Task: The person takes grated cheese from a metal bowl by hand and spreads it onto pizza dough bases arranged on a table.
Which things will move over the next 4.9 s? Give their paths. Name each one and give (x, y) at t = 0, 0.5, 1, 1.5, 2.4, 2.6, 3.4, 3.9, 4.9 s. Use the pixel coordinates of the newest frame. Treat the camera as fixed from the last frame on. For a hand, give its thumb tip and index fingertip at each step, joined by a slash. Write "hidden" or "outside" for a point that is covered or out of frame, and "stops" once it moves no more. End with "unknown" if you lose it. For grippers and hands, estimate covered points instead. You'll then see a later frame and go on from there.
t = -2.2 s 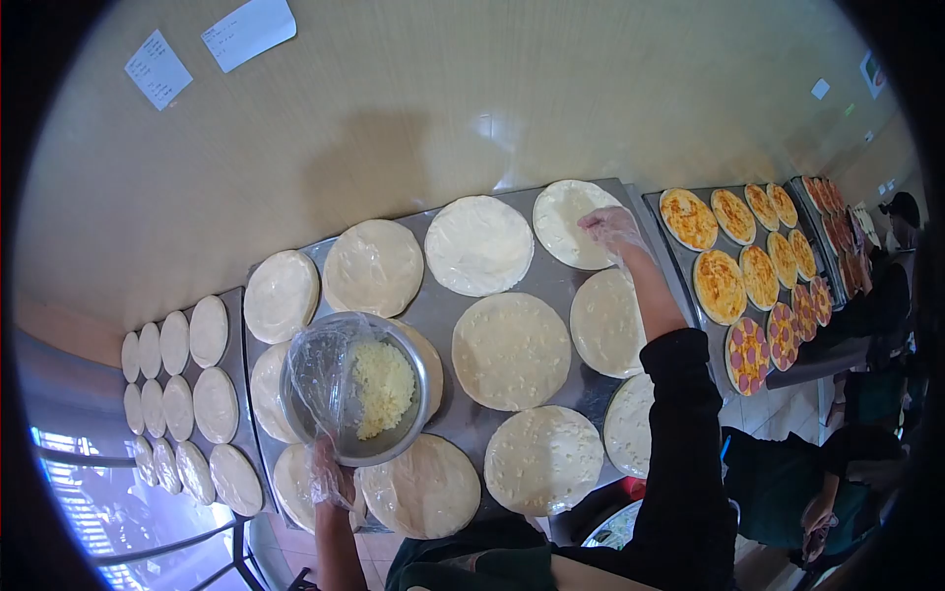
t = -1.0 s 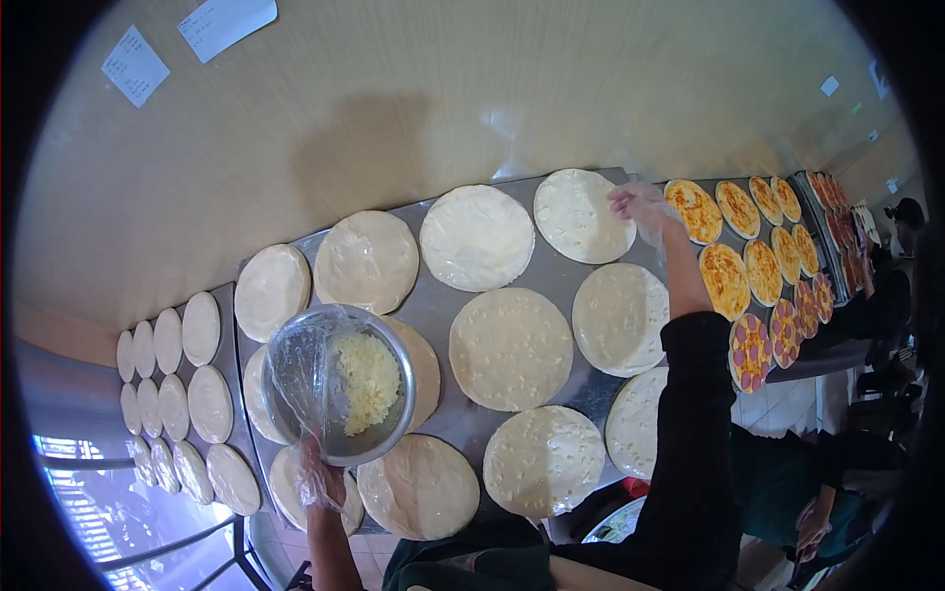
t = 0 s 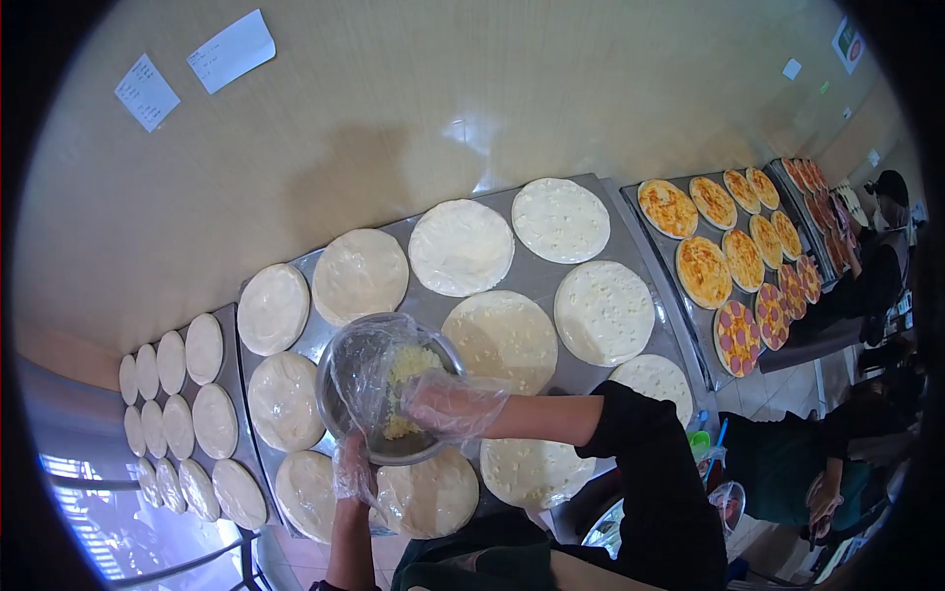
metal bowl of grated cheese with plastic wrap: (391, 389) (397, 389) (367, 398) (356, 408) (303, 487) (299, 491) (334, 415) (284, 435) (277, 448)
left hand: (359, 431)/(366, 426) (361, 429)/(376, 427) (338, 441)/(345, 434) (334, 460)/(335, 449) (301, 530)/(292, 511) (278, 518)/(288, 508) (307, 454)/(321, 447) (265, 479)/(276, 469) (260, 495)/(274, 486)
right hand: (413, 424)/(418, 411) (417, 402)/(403, 397) (566, 239)/(563, 236) (552, 248)/(549, 245) (311, 538)/(308, 531) (305, 549)/(300, 540) (419, 297)/(415, 288) (453, 202)/(450, 201) (411, 251)/(412, 247)

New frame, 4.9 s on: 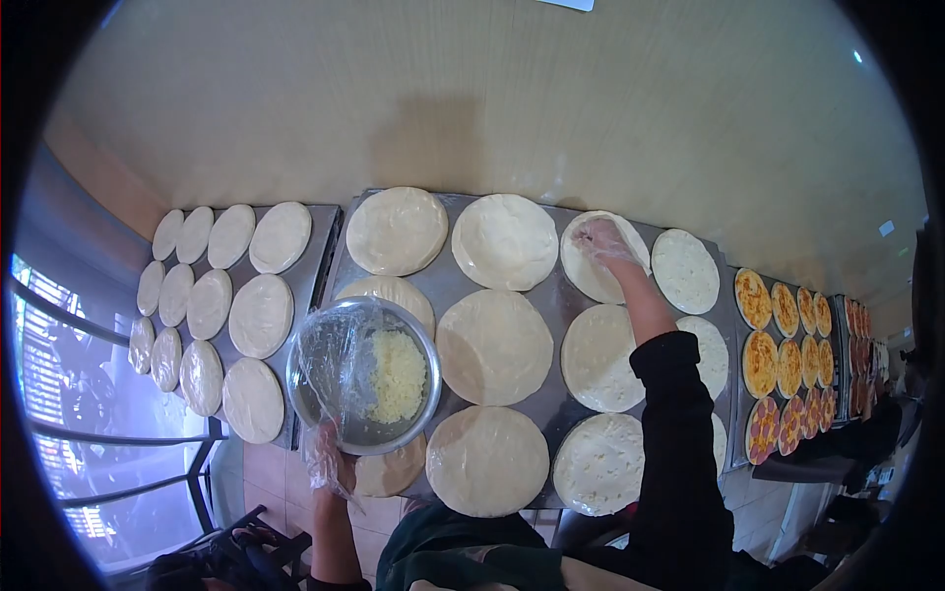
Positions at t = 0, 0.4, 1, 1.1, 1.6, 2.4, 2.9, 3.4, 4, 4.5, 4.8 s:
left hand: (323, 421)/(338, 415) (329, 426)/(340, 416) (335, 421)/(347, 414) (336, 422)/(348, 415) (342, 422)/(349, 412) (342, 417)/(350, 408) (344, 413)/(352, 408) (336, 416)/(353, 411) (333, 422)/(344, 414) (338, 428)/(345, 418) (331, 423)/(346, 416)
right hand: (579, 242)/(579, 238) (590, 263)/(586, 259) (621, 286)/(618, 282) (625, 285)/(623, 282) (646, 275)/(642, 273) (640, 229)/(638, 229) (642, 229)/(641, 228) (643, 257)/(641, 254) (614, 252)/(611, 248) (600, 231)/(601, 230) (607, 233)/(605, 229)

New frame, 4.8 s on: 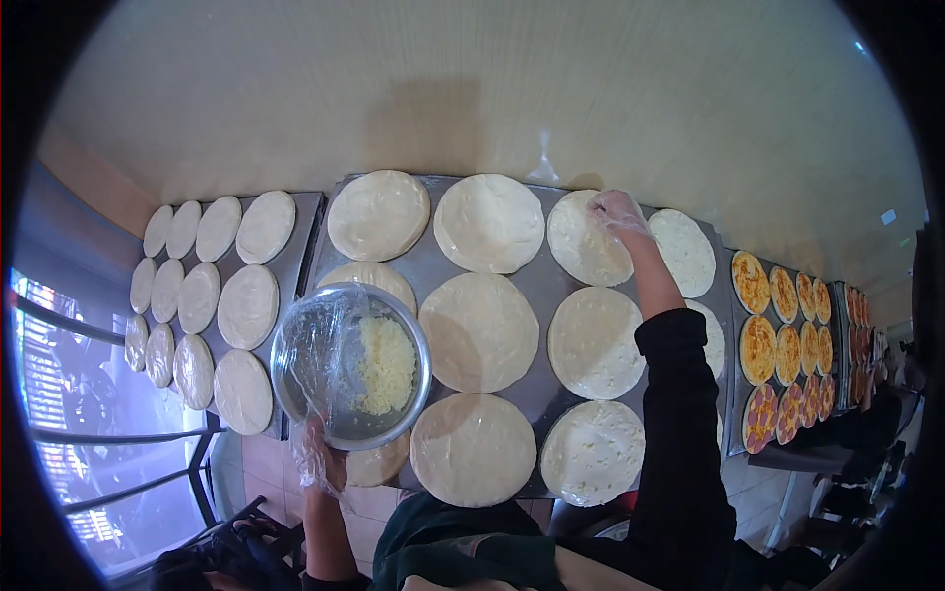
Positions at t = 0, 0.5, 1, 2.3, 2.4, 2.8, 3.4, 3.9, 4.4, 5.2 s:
metal bowl of grated cheese with plastic wrap: (351, 366) (351, 366) (351, 365) (331, 424) (327, 421) (307, 418) (305, 406) (326, 350) (317, 331) (310, 340)
left hand: (310, 414)/(326, 406) (312, 414)/(326, 407) (316, 417)/(324, 404) (301, 431)/(321, 407) (292, 433)/(311, 408) (269, 454)/(274, 423) (269, 446)/(269, 427) (278, 382)/(293, 372) (283, 374)/(290, 363) (270, 382)/(283, 374)
right hand: (595, 213)/(594, 209) (618, 217)/(611, 213) (582, 235)/(576, 230) (303, 467)/(304, 458) (298, 468)/(298, 460) (278, 485)/(283, 481) (266, 468)/(267, 446) (567, 279)/(563, 265) (622, 211)/(620, 207) (629, 231)/(629, 223)

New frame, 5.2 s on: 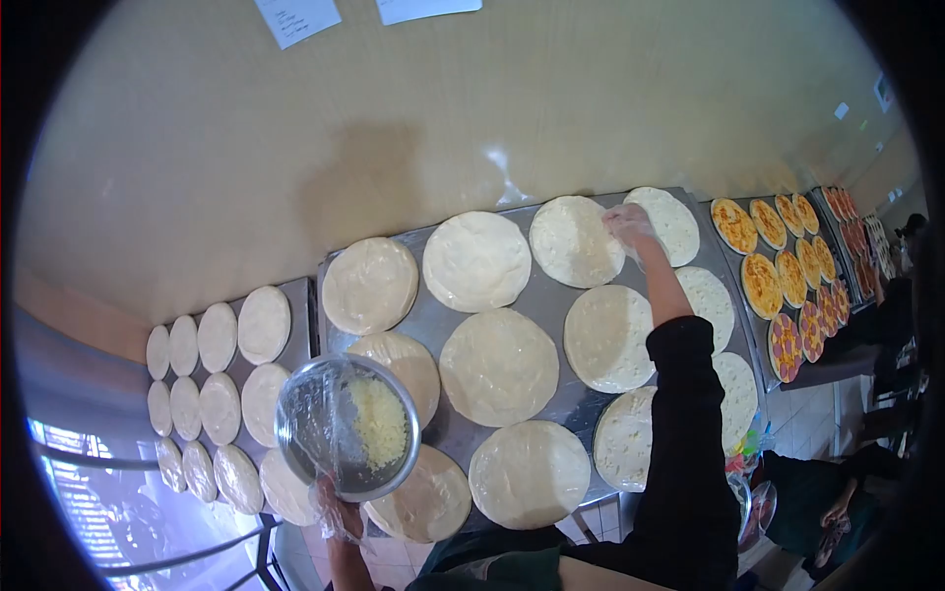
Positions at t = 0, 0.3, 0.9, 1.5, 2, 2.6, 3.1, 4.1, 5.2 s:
metal bowl of grated cheese with plastic wrap: (347, 427) (375, 431) (365, 484) (330, 529) (387, 499) (359, 500) (322, 517) (324, 510) (337, 496)
left hand: (323, 477)/(331, 465) (362, 483)/(362, 477) (328, 516)/(343, 511) (302, 550)/(313, 542) (360, 533)/(359, 522) (340, 536)/(342, 517) (298, 547)/(312, 532) (298, 540)/(313, 524) (307, 526)/(321, 511)
right hand: (609, 225)/(606, 218) (474, 387)/(460, 373) (359, 509)/(351, 495) (323, 580)/(320, 569) (368, 579)/(358, 565) (543, 452)/(541, 443) (497, 463)/(496, 453) (493, 525)/(490, 517) (553, 533)/(550, 525)

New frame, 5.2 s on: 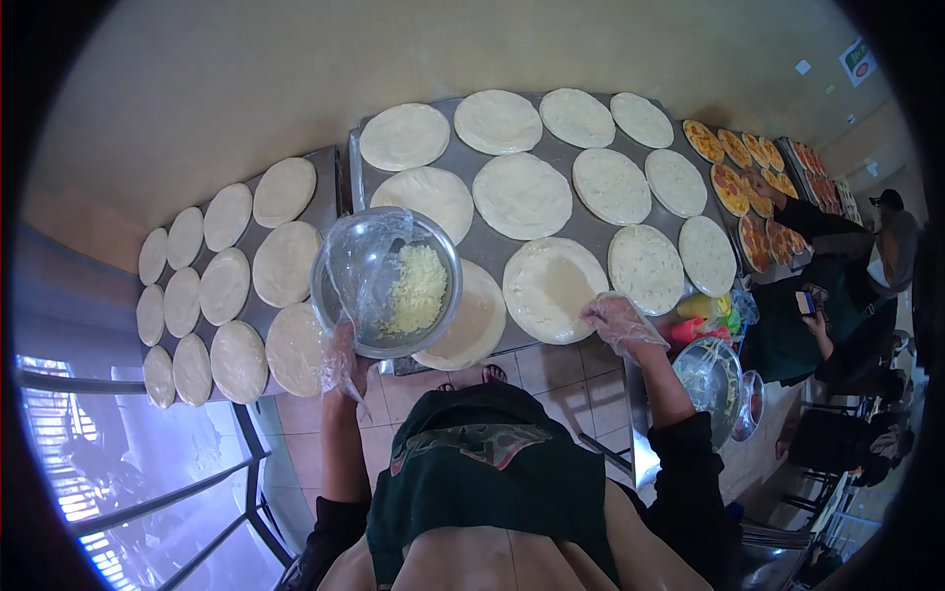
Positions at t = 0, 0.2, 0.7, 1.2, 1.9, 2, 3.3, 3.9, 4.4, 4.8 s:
metal bowl of grated cheese with plastic wrap: (385, 282) (388, 279) (387, 279) (378, 285) (377, 288) (381, 287) (416, 302) (395, 293) (378, 297) (377, 292)
left hand: (348, 319)/(359, 314) (350, 317)/(360, 312) (351, 318)/(359, 311) (345, 324)/(353, 319) (344, 331)/(351, 325) (346, 330)/(352, 325) (384, 346)/(385, 339) (359, 334)/(367, 328) (346, 341)/(352, 333) (344, 336)/(351, 329)
right hand: (593, 321)/(589, 316) (603, 309)/(598, 306) (608, 279)/(606, 276) (591, 246)/(585, 241) (592, 280)/(590, 275) (593, 285)/(589, 281) (458, 311)/(445, 302) (556, 273)/(550, 264) (553, 256)/(553, 253) (578, 255)/(575, 251)

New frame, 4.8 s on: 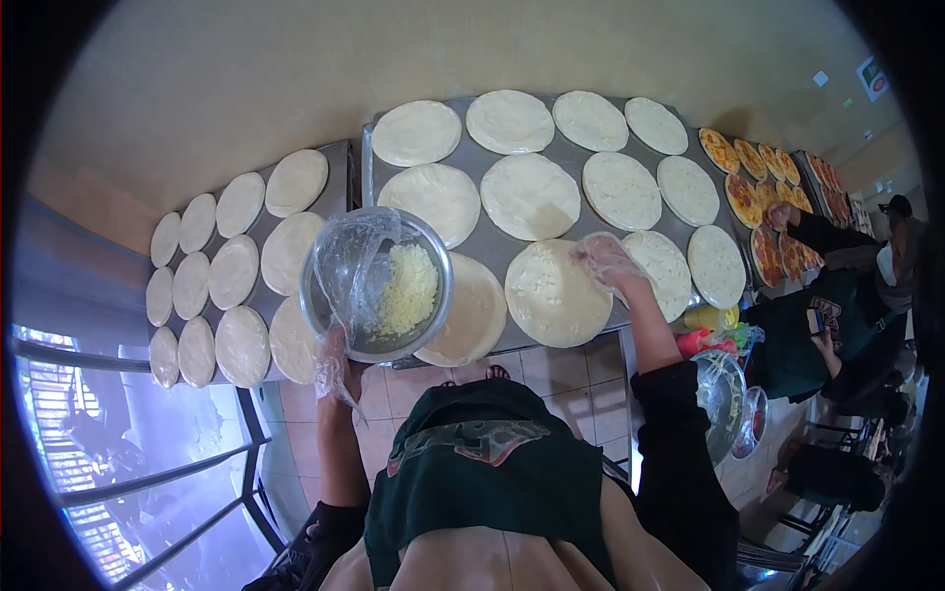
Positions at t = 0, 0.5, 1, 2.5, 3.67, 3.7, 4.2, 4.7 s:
metal bowl of grated cheese with plastic wrap: (376, 284) (374, 280) (368, 286) (346, 343) (287, 346) stops
left hand: (341, 325)/(349, 319) (338, 320)/(346, 314) (329, 326)/(340, 319) (318, 390)/(314, 373) (264, 384)/(281, 376) (263, 384)/(280, 377) (272, 388)/(281, 381) (264, 382)/(281, 376)
right hand: (582, 257)/(580, 254) (592, 299)/(582, 292) (573, 308)/(567, 303) (337, 408)/(334, 396) (410, 281)/(406, 278) (406, 287)/(403, 284) (396, 316)/(395, 308) (404, 336)/(401, 330)

